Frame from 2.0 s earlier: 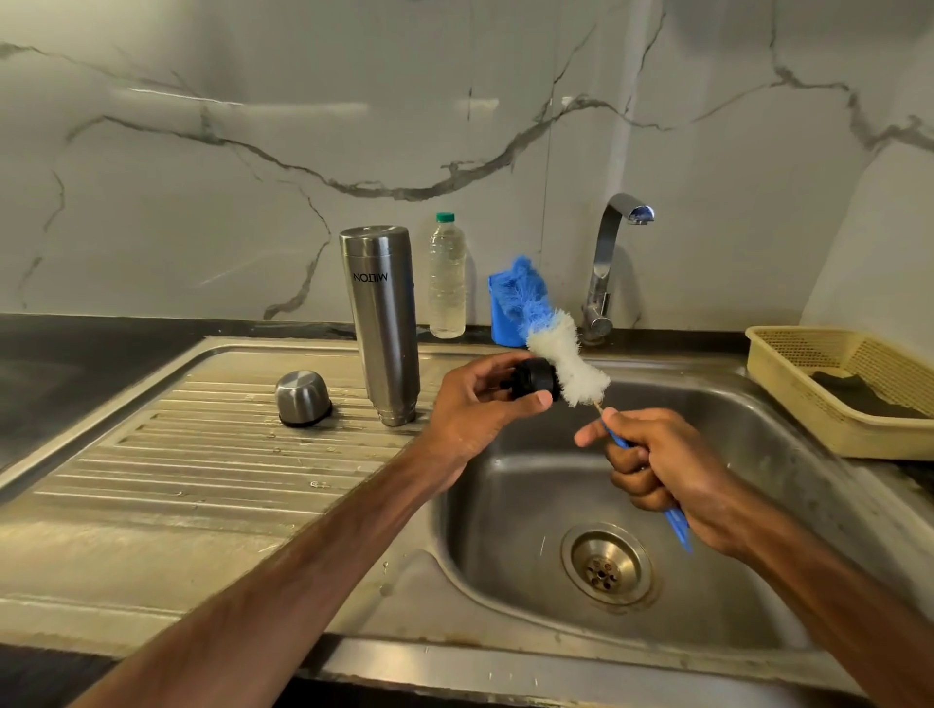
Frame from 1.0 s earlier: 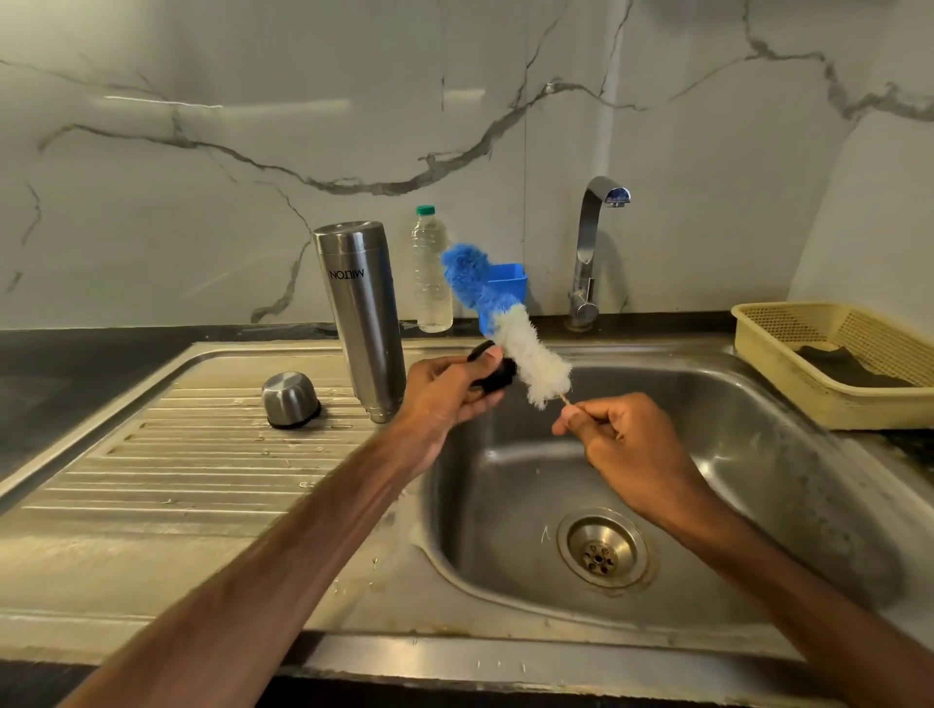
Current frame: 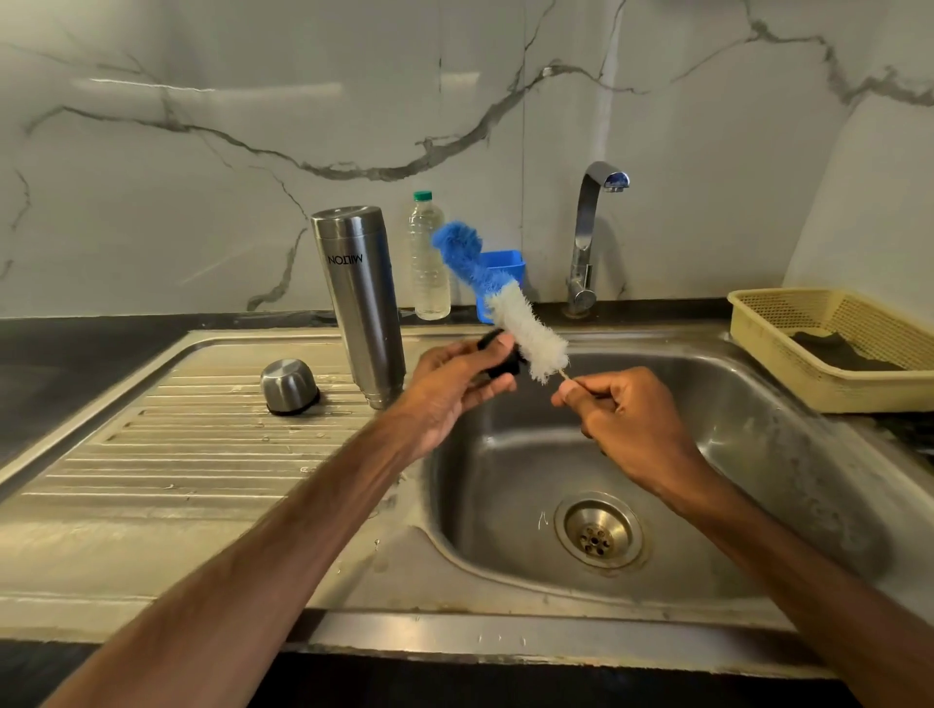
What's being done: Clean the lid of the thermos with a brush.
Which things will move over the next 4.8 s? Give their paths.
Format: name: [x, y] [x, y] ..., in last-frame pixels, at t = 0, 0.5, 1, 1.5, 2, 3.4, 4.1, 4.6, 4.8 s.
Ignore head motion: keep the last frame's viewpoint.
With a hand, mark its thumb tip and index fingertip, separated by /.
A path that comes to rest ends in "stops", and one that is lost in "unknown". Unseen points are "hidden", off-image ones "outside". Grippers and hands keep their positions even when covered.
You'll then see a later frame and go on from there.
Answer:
blue and white bottle brush: [530, 334] [510, 311] [511, 308] [542, 298] [551, 293] [546, 321] [547, 317] [553, 305] [554, 330]
black thermos stopper: [502, 355] [490, 339] [509, 359] [516, 352] [514, 329] [530, 365] [521, 359] [516, 341] [506, 329]
left hand: [508, 348]/[511, 350] [499, 330]/[497, 337] [505, 335]/[513, 348] [510, 337]/[522, 340] [514, 346]/[515, 320] [542, 385]/[533, 332] [531, 370]/[528, 340] [509, 348]/[514, 343] [496, 337]/[502, 328]
right hand: [567, 381]/[554, 398] [537, 360]/[531, 380] [550, 364]/[544, 386] [575, 351]/[555, 385] [582, 338]/[559, 382] [585, 366]/[575, 400] [581, 366]/[572, 396] [590, 346]/[568, 384] [591, 361]/[574, 395]

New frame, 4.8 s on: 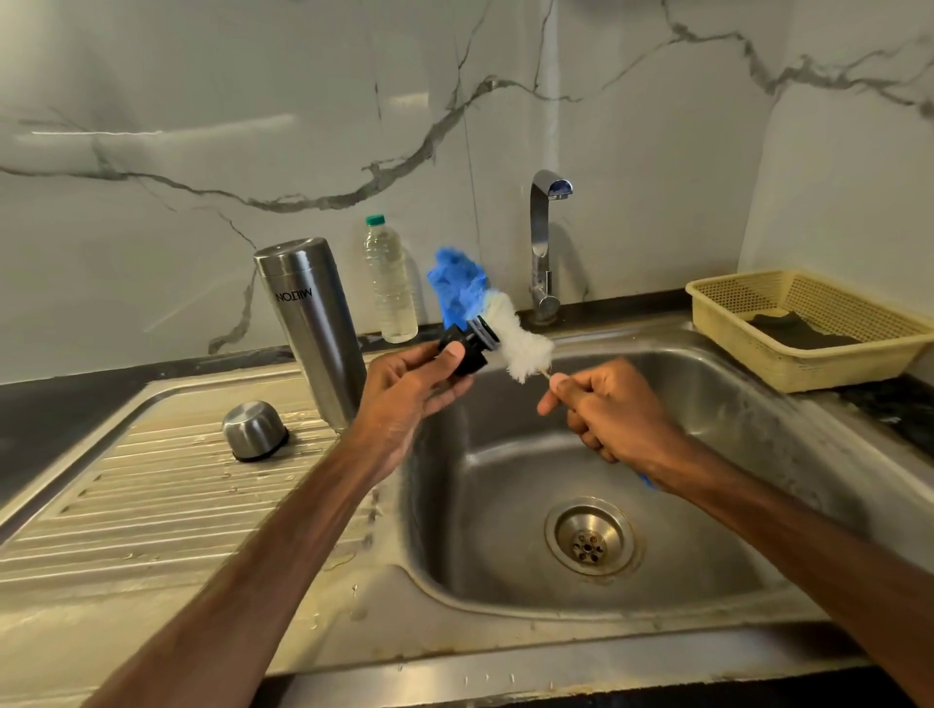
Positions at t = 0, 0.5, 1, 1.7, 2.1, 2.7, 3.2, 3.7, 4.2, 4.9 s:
blue and white bottle brush: [515, 343] [512, 329] [520, 326] [459, 352] [423, 365] [450, 357] [414, 347] [411, 351] [420, 354] [425, 359]
black thermos stopper: [468, 347] [473, 353] [495, 366] [397, 415] [328, 429] [353, 428] [219, 408] [286, 415] [297, 417] [297, 417]
left hand: [458, 357]/[465, 346] [465, 360]/[469, 350] [487, 376]/[489, 354] [411, 416]/[406, 382] [342, 411]/[364, 407] [369, 406]/[379, 381] [267, 400]/[237, 378] [301, 421]/[286, 387] [312, 424]/[297, 389] [276, 443]/[249, 398]
right hand: [555, 370]/[544, 407] [553, 364]/[540, 396] [560, 361]/[546, 395] [488, 387]/[469, 418] [452, 397]/[434, 427] [479, 392]/[458, 419] [436, 376]/[419, 403] [435, 376]/[419, 404] [443, 381]/[427, 409] [448, 385]/[433, 412]

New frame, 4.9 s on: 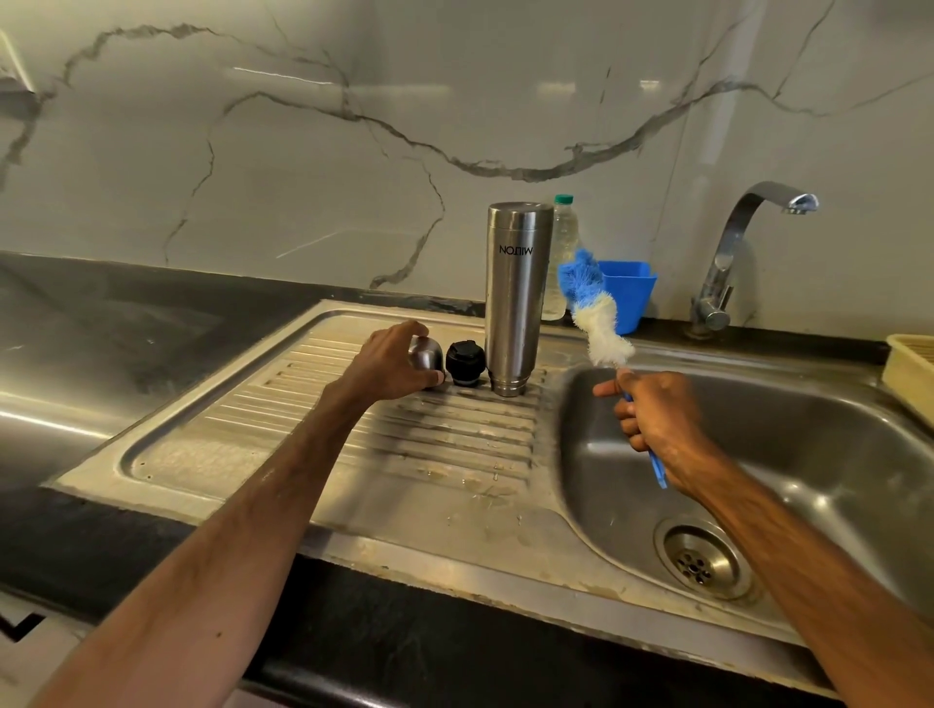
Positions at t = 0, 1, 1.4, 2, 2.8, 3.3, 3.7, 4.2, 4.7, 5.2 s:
blue and white bottle brush: [604, 339] [665, 348] [748, 332] [705, 340] [747, 342] [737, 316] [713, 344] [698, 356] [693, 363] [675, 356]
steel thermos cup lid: [425, 355] [494, 397] [710, 392] [663, 361] [609, 322] [606, 311] [567, 334] [539, 334] [536, 335] [536, 303]
steel thermos body: [517, 296] [517, 296] [517, 296] [517, 296] [517, 296] [527, 286] [477, 297] [431, 329] [422, 334] [412, 334]
left hand: [441, 377]/[422, 333] [516, 412]/[491, 388] [727, 415]/[704, 361] [673, 381]/[653, 357] [602, 303]/[605, 320] [635, 309]/[593, 266] [592, 338]/[552, 307] [561, 340]/[524, 307] [560, 344]/[519, 314] [545, 294]/[540, 314]
right hand: [621, 369]/[597, 389] [690, 378]/[667, 402] [772, 379]/[744, 398] [745, 379]/[750, 433] [818, 388]/[807, 395] [772, 377]/[763, 385] [757, 400]/[752, 407] [748, 412]/[746, 419] [744, 417]/[743, 422] [752, 401]/[728, 415]

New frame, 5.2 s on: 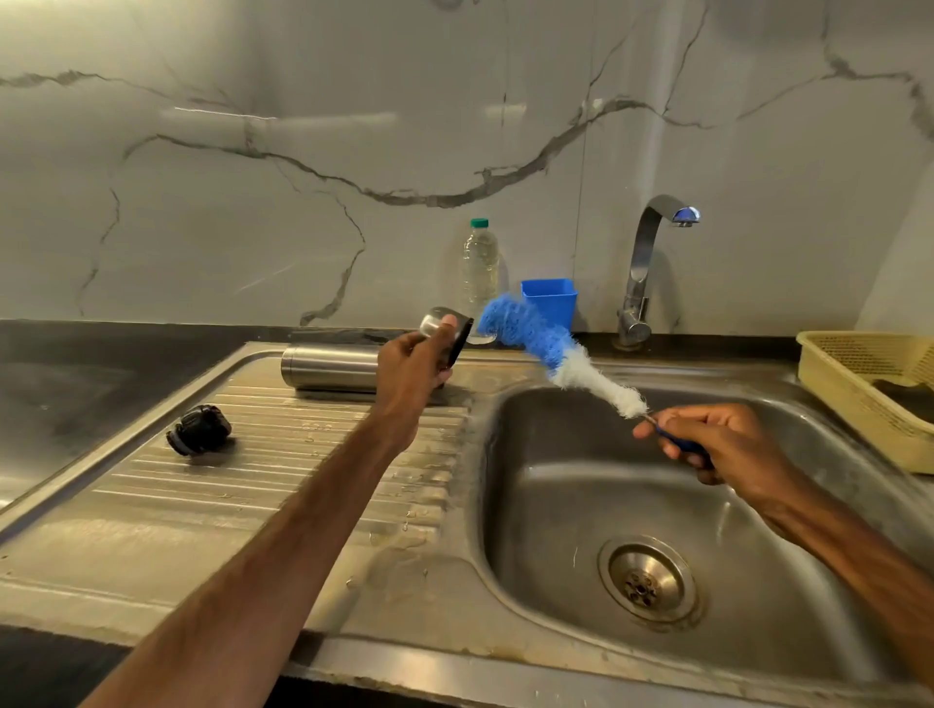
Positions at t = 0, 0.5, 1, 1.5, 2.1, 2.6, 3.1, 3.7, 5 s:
blue and white bottle brush: [587, 377] [568, 378] [535, 399] [478, 382] [471, 371] [356, 369] [335, 365] [347, 365] [448, 356]
steel thermos cup lid: [447, 333] [453, 330] [448, 332] [395, 299] [389, 296] [256, 275] [231, 273] [253, 275] [351, 304]
steel thermos body: [350, 368] [350, 368] [350, 368] [350, 368] [350, 368] [350, 368] [398, 332] [456, 299] [448, 274]
left hand: [452, 325]/[452, 344] [450, 318]/[461, 334] [449, 317]/[457, 328] [386, 285]/[413, 301] [373, 289]/[401, 306] [239, 261]/[291, 277] [212, 255]/[267, 272] [236, 262]/[289, 277] [335, 283]/[371, 300]
right hand: [663, 416]/[641, 433] [640, 423]/[636, 414] [581, 457]/[586, 450] [537, 416]/[519, 454] [531, 405]/[519, 450] [395, 337]/[408, 327] [376, 356]/[385, 334] [416, 328]/[456, 290] [520, 392]/[518, 399]

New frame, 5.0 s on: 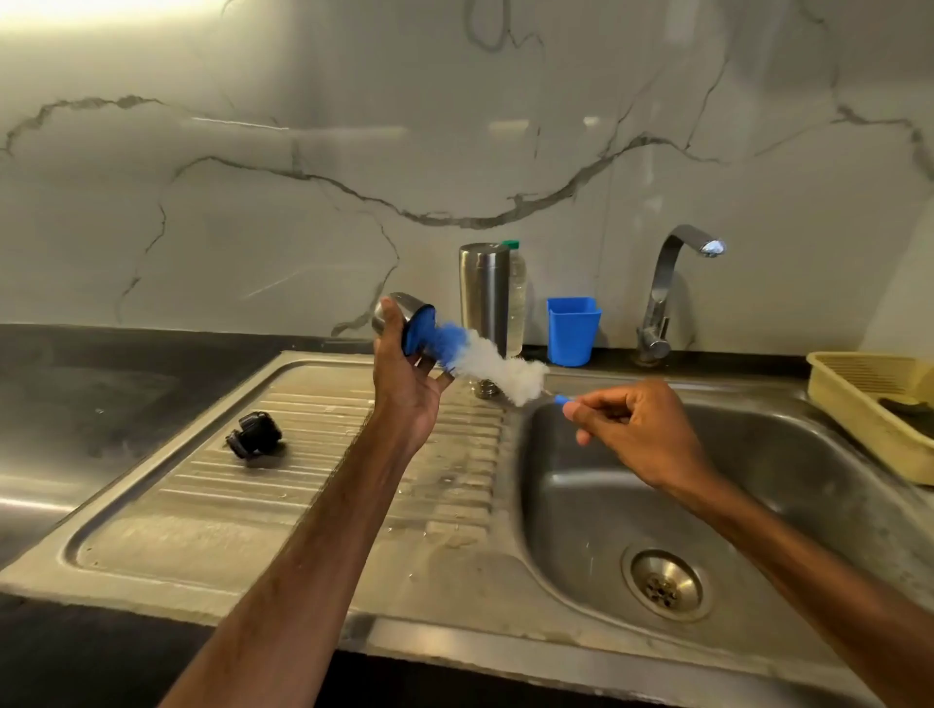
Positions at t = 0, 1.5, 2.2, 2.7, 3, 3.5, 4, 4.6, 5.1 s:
blue and white bottle brush: [499, 371] [608, 390] [592, 387] [589, 394] [590, 403] [598, 396] [606, 392] [624, 350] [630, 351]
steel thermos cup lid: [406, 321] [512, 347] [499, 346] [500, 349] [500, 358] [505, 355] [497, 333] [570, 353] [594, 367]
left hand: [398, 304]/[419, 317] [519, 325]/[521, 340] [510, 328]/[509, 342] [513, 330]/[510, 347] [515, 335]/[509, 352] [519, 334]/[515, 355] [507, 322]/[503, 328] [573, 353]/[577, 352] [602, 376]/[593, 353]
right hand: [566, 405]/[563, 411] [675, 437]/[683, 421] [672, 424]/[667, 440] [660, 436]/[655, 447] [651, 453]/[658, 443] [661, 441]/[667, 429] [685, 426]/[673, 449] [691, 407]/[664, 431] [691, 408]/[673, 412]

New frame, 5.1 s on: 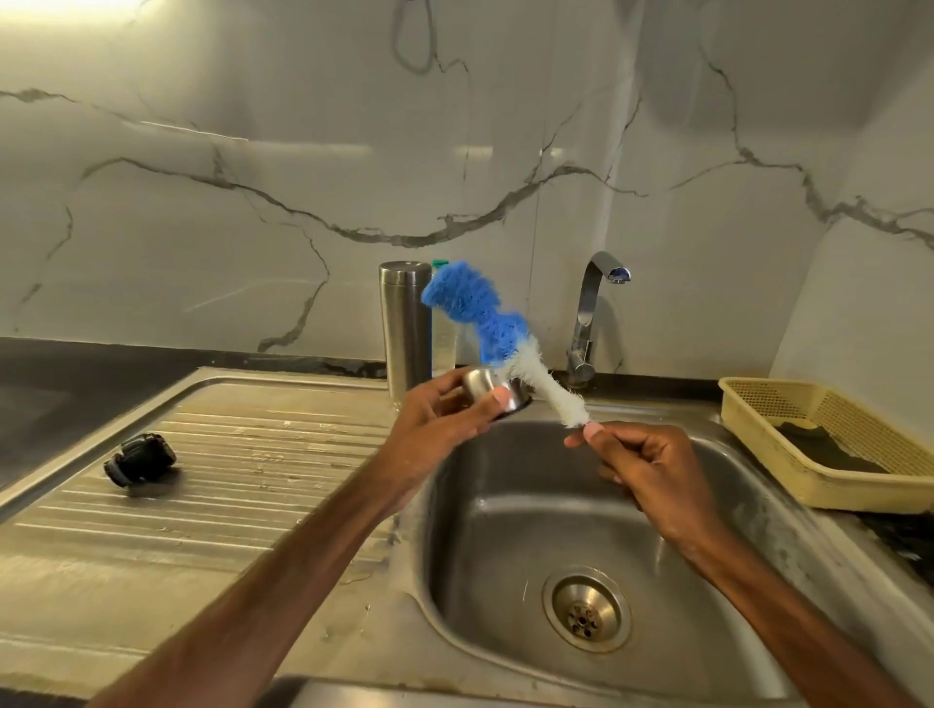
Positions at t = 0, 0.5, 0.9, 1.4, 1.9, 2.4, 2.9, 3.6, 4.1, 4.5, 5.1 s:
blue and white bottle brush: [534, 374] [544, 384] [530, 391] [536, 382] [519, 393] [540, 379] [531, 391] [542, 379] [527, 393] [532, 387] [545, 387]
steel thermos cup lid: [498, 390] [476, 370] [464, 387] [472, 370] [460, 386] [473, 357] [467, 383] [480, 361] [468, 386] [470, 374] [487, 361]
left hand: [503, 399]/[500, 375] [473, 377]/[479, 350] [484, 377]/[484, 375] [473, 368]/[480, 356] [460, 363]/[475, 355] [463, 358]/[482, 353] [454, 369]/[475, 363] [472, 355]/[478, 353] [458, 363]/[479, 360] [476, 369]/[483, 355] [465, 364]/[484, 356]
right hand: [591, 432]/[574, 437] [598, 438]/[580, 453] [586, 441]/[569, 463] [587, 441]/[568, 467] [581, 443]/[564, 472] [593, 440]/[575, 468] [583, 445]/[565, 474] [588, 439]/[573, 474] [575, 446]/[560, 481] [581, 442]/[567, 480] [590, 438]/[576, 477]

